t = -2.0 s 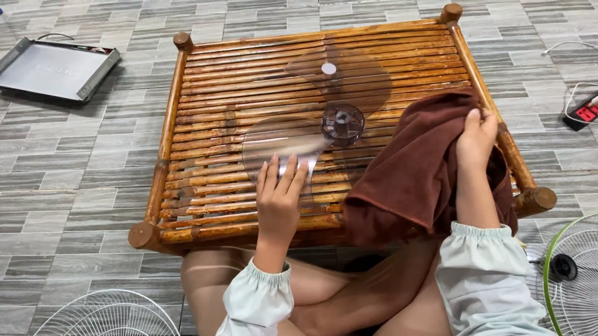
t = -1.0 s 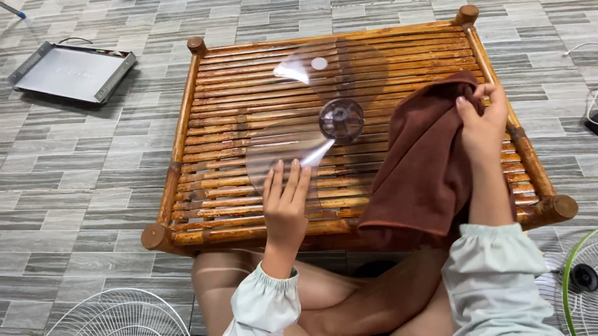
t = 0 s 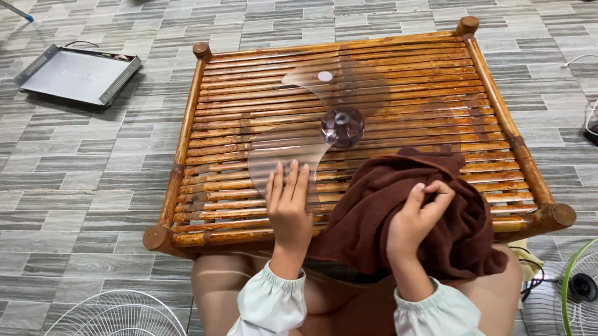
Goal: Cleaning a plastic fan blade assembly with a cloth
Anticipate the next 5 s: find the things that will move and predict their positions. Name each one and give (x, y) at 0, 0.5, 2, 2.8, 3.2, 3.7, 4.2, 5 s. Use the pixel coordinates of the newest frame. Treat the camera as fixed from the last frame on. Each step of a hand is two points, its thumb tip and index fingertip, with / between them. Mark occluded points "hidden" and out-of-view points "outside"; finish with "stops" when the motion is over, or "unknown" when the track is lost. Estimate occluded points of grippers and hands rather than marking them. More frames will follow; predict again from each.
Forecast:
clear plastic fan blade assembly: (343, 127) (351, 112) (350, 129) (351, 135) (342, 126) stops
brown cloth: (411, 215) (412, 216) (508, 227) (407, 225) (401, 193) (399, 191) (398, 195) (399, 199)
left hand: (307, 180)/(309, 164) (324, 181)/(321, 162) (309, 181)/(314, 166) (308, 188)/(318, 174) (306, 183)/(316, 167) (298, 186)/(315, 167) (298, 187)/(316, 168) (304, 186)/(314, 169)
right hand: (419, 182)/(425, 191) (385, 182)/(376, 189) (597, 209)/(578, 191) (372, 190)/(366, 178) (387, 147)/(393, 150) (385, 146)/(401, 147) (389, 145)/(399, 150) (394, 146)/(403, 151)

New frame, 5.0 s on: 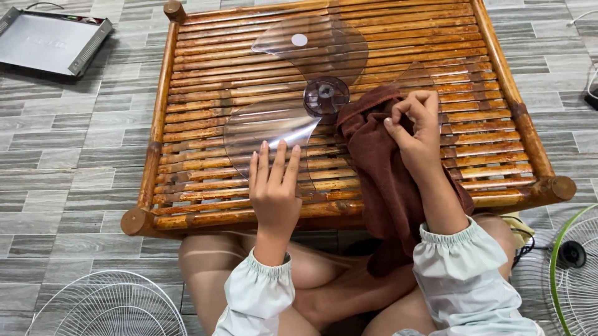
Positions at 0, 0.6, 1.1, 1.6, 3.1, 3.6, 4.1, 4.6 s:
right hand: (386, 117)/(395, 122) (393, 113)/(404, 124) (395, 114)/(406, 127) (398, 118)/(409, 129) (396, 117)/(407, 129) (398, 117)/(410, 130) (396, 119)/(407, 131) (396, 121)/(406, 131)

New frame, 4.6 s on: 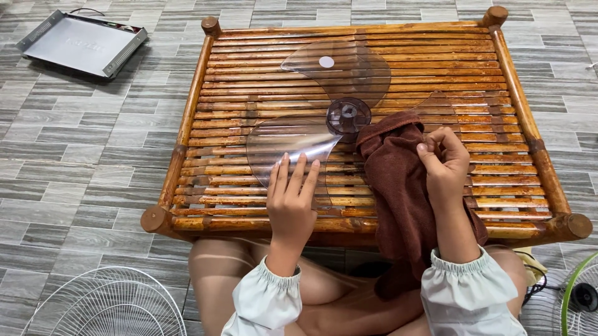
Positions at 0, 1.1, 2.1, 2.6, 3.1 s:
brown cloth: (405, 194) (407, 203) (425, 195) (449, 199) (402, 223)
right hand: (418, 144)/(427, 154) (364, 171)/(374, 141) (431, 127)/(420, 106) (448, 156)/(438, 136) (389, 209)/(379, 191)

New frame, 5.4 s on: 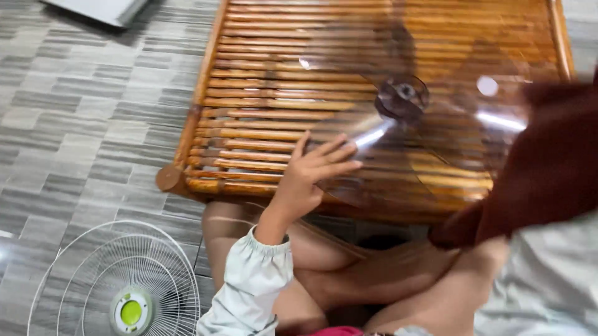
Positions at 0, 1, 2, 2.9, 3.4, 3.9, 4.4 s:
clear plastic fan blade assembly: (402, 98) (402, 91) (391, 92) stops
brown cloth: (537, 163) (495, 137) (484, 130) (469, 127) (477, 130) (497, 151) (499, 189)
left hand: (321, 176)/(360, 166) (342, 166)/(364, 157) (329, 167)/(356, 154) (332, 165)/(358, 156) (330, 165)/(358, 155) (343, 165)/(356, 152) (341, 167)/(353, 158)
right hand: (574, 57)/(589, 47) (439, 112)/(434, 99) (439, 72)/(441, 62) (413, 93)/(417, 79) (455, 52)/(447, 49) (502, 71)/(496, 78) (523, 117)/(511, 107)

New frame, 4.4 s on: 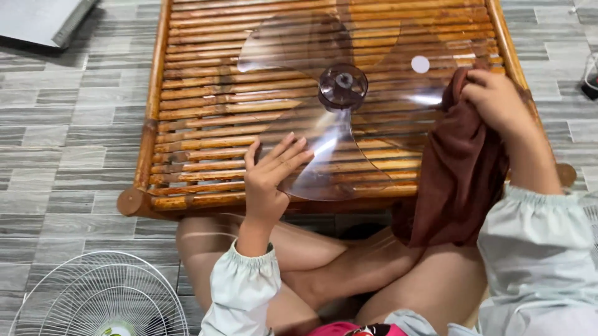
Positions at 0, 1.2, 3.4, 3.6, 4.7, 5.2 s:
clear plastic fan blade assembly: (343, 87) (377, 84) (342, 94) (343, 94) (338, 93) (336, 91)
brown cloth: (458, 163) (389, 158) hidden (429, 131) (435, 130) (455, 133)
left hand: (304, 165)/(314, 155) (347, 199)/(369, 171) (302, 179)/(318, 166) (303, 179)/(319, 165) (301, 175)/(317, 162) (301, 175)/(320, 160)
right hand: (469, 93)/(458, 85) (400, 123)/(405, 120) unknown

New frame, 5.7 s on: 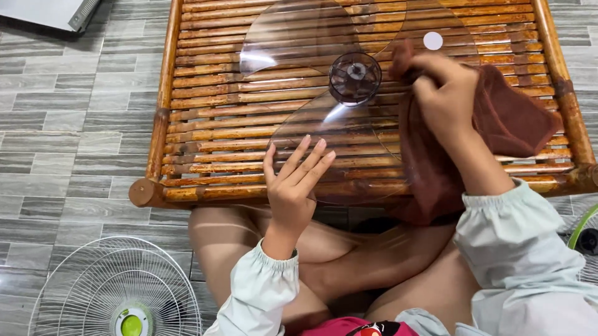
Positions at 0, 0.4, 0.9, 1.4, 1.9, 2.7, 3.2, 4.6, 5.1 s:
clear plastic fan blade assembly: (355, 77) (353, 81) (354, 84) (357, 84) (351, 83) (350, 84) stops
brown cloth: (458, 131) (425, 115) (428, 115) (423, 119) (424, 119) (420, 117) (414, 118) stops
right hand: (419, 83)/(407, 60) (372, 71)/(352, 54) (356, 70)/(355, 65) (372, 68)/(360, 60) (363, 63)/(361, 59) (343, 66)/(340, 57) (345, 64)/(339, 55) (348, 72)/(342, 67) (356, 58)/(353, 59)

